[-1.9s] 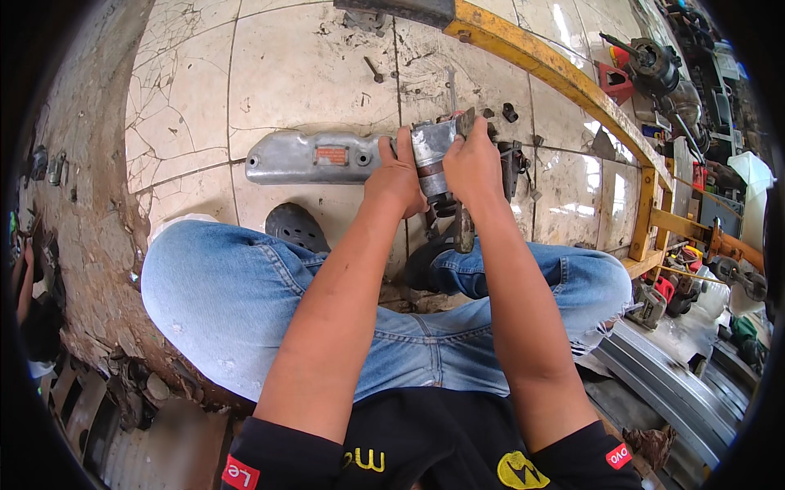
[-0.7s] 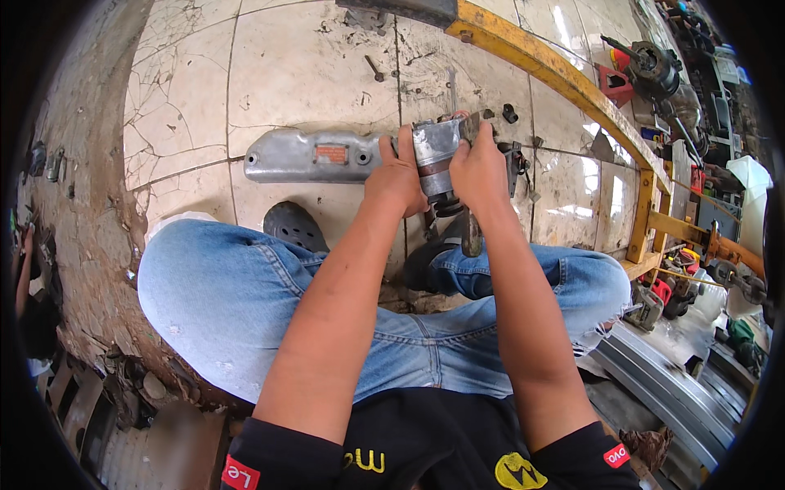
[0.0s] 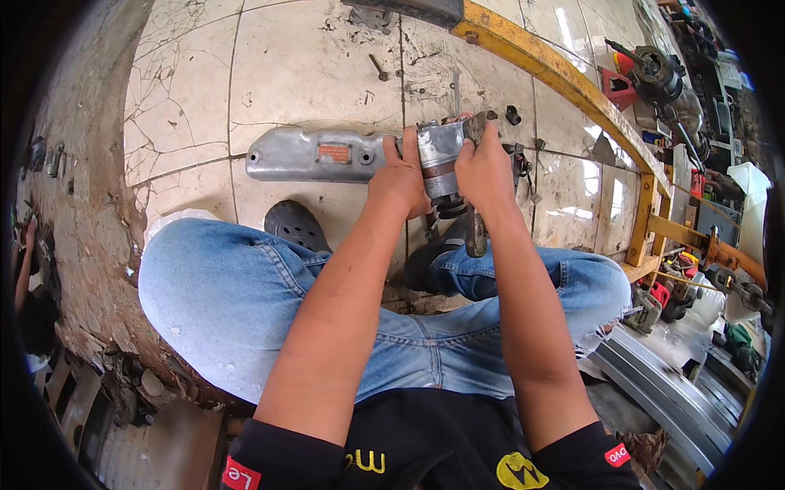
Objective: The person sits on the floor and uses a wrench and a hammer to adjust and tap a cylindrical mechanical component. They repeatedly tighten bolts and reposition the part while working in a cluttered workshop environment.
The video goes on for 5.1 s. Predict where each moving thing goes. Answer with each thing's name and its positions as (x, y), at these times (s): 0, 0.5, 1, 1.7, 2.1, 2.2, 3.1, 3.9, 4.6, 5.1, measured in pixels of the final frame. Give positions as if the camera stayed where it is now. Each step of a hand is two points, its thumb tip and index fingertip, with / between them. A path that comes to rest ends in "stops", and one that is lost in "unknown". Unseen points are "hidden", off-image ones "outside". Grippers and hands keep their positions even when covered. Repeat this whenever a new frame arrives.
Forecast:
metal scraper with dark handle: (476, 184) (479, 188) (497, 195) (489, 199) (490, 204) (488, 201) (485, 191) (491, 202) (485, 200) (484, 191)
right hand: (467, 144)/(484, 129) (467, 146)/(480, 131) (484, 150)/(488, 143) (480, 152)/(490, 136) (480, 154)/(488, 140) (480, 153)/(487, 139) (475, 143)/(480, 133) (477, 152)/(482, 141) (475, 147)/(482, 137) (474, 142)/(481, 135)

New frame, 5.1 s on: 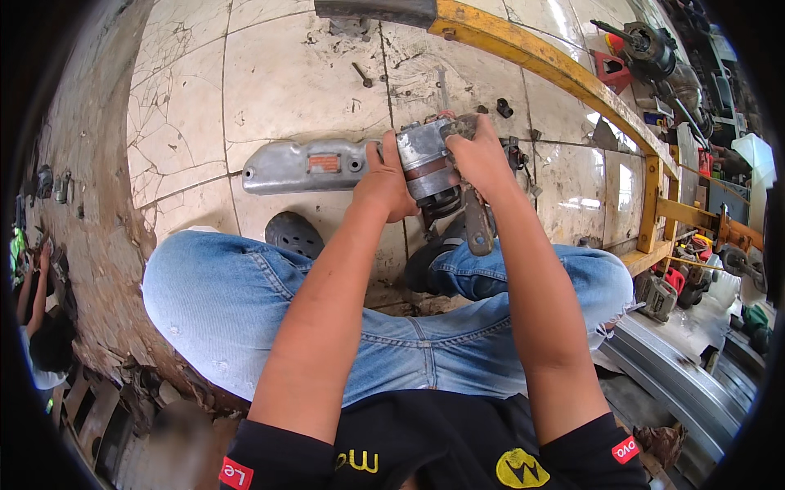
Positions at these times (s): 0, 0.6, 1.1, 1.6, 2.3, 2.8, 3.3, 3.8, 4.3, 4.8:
metal scraper with dark handle: (472, 187) (473, 191) (467, 176) (494, 186) (491, 178) (495, 177) (492, 173) (490, 178) (471, 156) (458, 142)
right hand: (456, 140)/(465, 131) (453, 141)/(462, 131) (454, 126)/(460, 118) (466, 175)/(450, 147) (459, 170)/(445, 139) (456, 165)/(453, 144) (452, 161)/(449, 140) (450, 166)/(442, 141) (442, 159)/(448, 128) (437, 152)/(440, 139)

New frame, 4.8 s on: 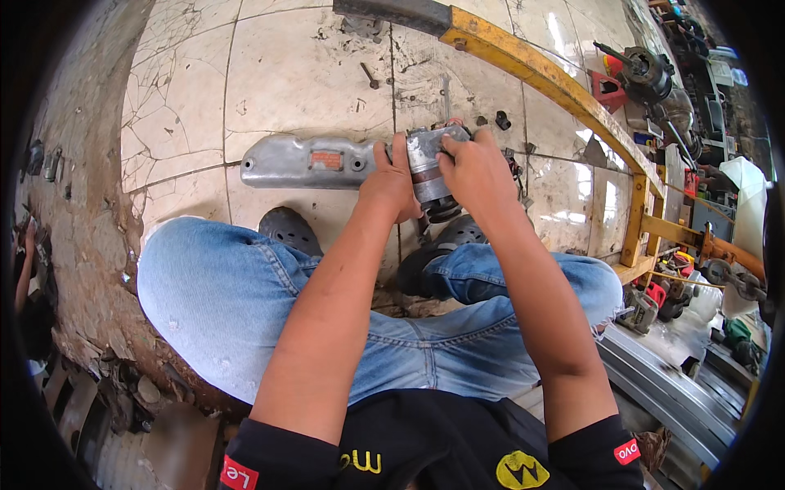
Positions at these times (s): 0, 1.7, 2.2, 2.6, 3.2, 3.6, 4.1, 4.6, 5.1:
metal scraper with dark handle: (466, 149) (459, 143) (495, 180) (496, 177) (488, 201) (455, 245) (481, 257) (476, 235) (462, 244)
left hand: (417, 217)/(393, 135) (417, 211)/(397, 134) (419, 218)/(395, 135) (419, 211)/(385, 132) (406, 173)/(381, 165) (426, 152)/(406, 122) (429, 163)/(404, 129) (423, 155)/(410, 123) (425, 151)/(397, 126)
right hand: (445, 157)/(449, 145) (443, 155)/(440, 136) (452, 169)/(449, 149) (463, 139)/(487, 113) (474, 161)/(484, 139) (454, 189)/(469, 180) (484, 198)/(481, 202) (469, 189)/(488, 175) (457, 197)/(476, 189)

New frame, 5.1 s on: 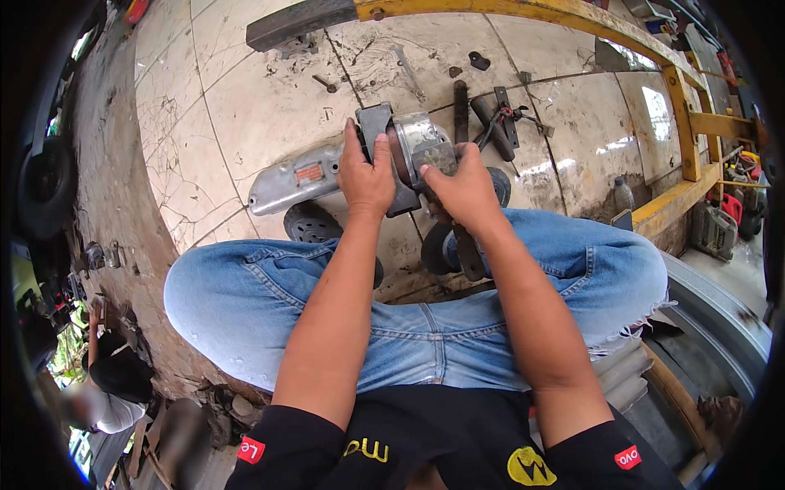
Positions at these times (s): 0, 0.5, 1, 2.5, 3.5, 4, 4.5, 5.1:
metal scraper with dark handle: (455, 212) (458, 215) (460, 208) (473, 204) (464, 204) stops
left hand: (379, 135)/(349, 122) (386, 134)/(359, 118) (388, 136)/(359, 116) (386, 127)/(357, 118) (390, 126)/(361, 116) stops
right hand: (426, 166)/(454, 147) (427, 165)/(440, 164) (430, 149)/(442, 148) (439, 151)/(458, 149) (426, 146)/(453, 146) (423, 145)/(451, 145) (424, 153)/(449, 153) (426, 153)/(454, 149)

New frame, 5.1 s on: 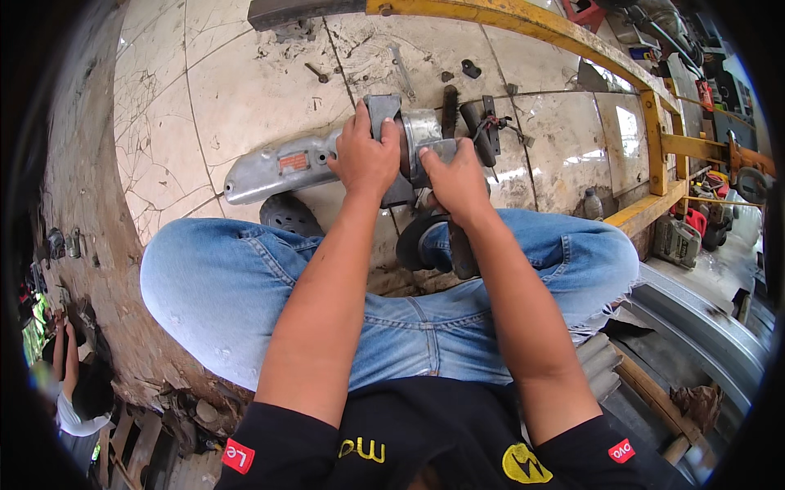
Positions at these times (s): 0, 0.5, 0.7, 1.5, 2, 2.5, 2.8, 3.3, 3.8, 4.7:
metal scraper with dark handle: (454, 207) (463, 199) (448, 203) (434, 183) (428, 181) (424, 181) (425, 181) (423, 179) (426, 183) (465, 168)
left hand: (391, 123)/(359, 103) (417, 125)/(403, 95) (424, 121)/(406, 85) (396, 117)/(369, 124) (399, 124)/(374, 121) (396, 120)/(377, 118) (400, 123)/(379, 119) (400, 122)/(379, 119) (400, 121)/(381, 118) (390, 119)/(375, 117)
right hand: (425, 151)/(448, 151) (441, 142)/(456, 140) (434, 151)/(451, 149) (419, 199)/(437, 162) (418, 198)/(429, 169) (415, 200)/(425, 170) (415, 197)/(426, 168) (412, 196)/(423, 165) (414, 199)/(425, 170) (439, 174)/(466, 139)

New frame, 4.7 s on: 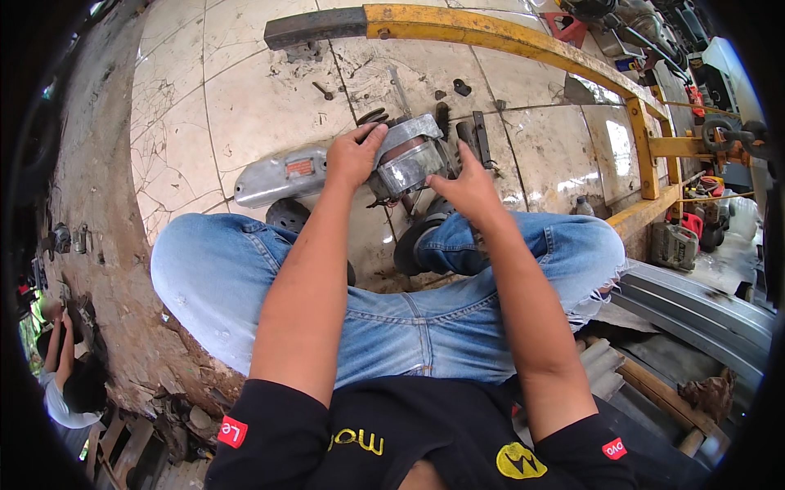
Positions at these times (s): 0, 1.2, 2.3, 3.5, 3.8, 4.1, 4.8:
silver cylindrical alternator: (405, 152) (384, 127) stops
metal scraper with dark handle: (454, 171) (421, 169) (408, 163) (406, 146) (404, 145) (406, 144) (405, 152)
left hand: (385, 128)/(372, 129) (361, 96)/(349, 109) (360, 100)/(347, 113) (366, 100)/(355, 112) stops
right hand: (429, 176)/(454, 146) (415, 175)/(423, 155) (403, 166)/(410, 148) (401, 155)/(410, 138) (399, 150)/(409, 140) (401, 151)/(411, 141) (398, 158)/(406, 139)

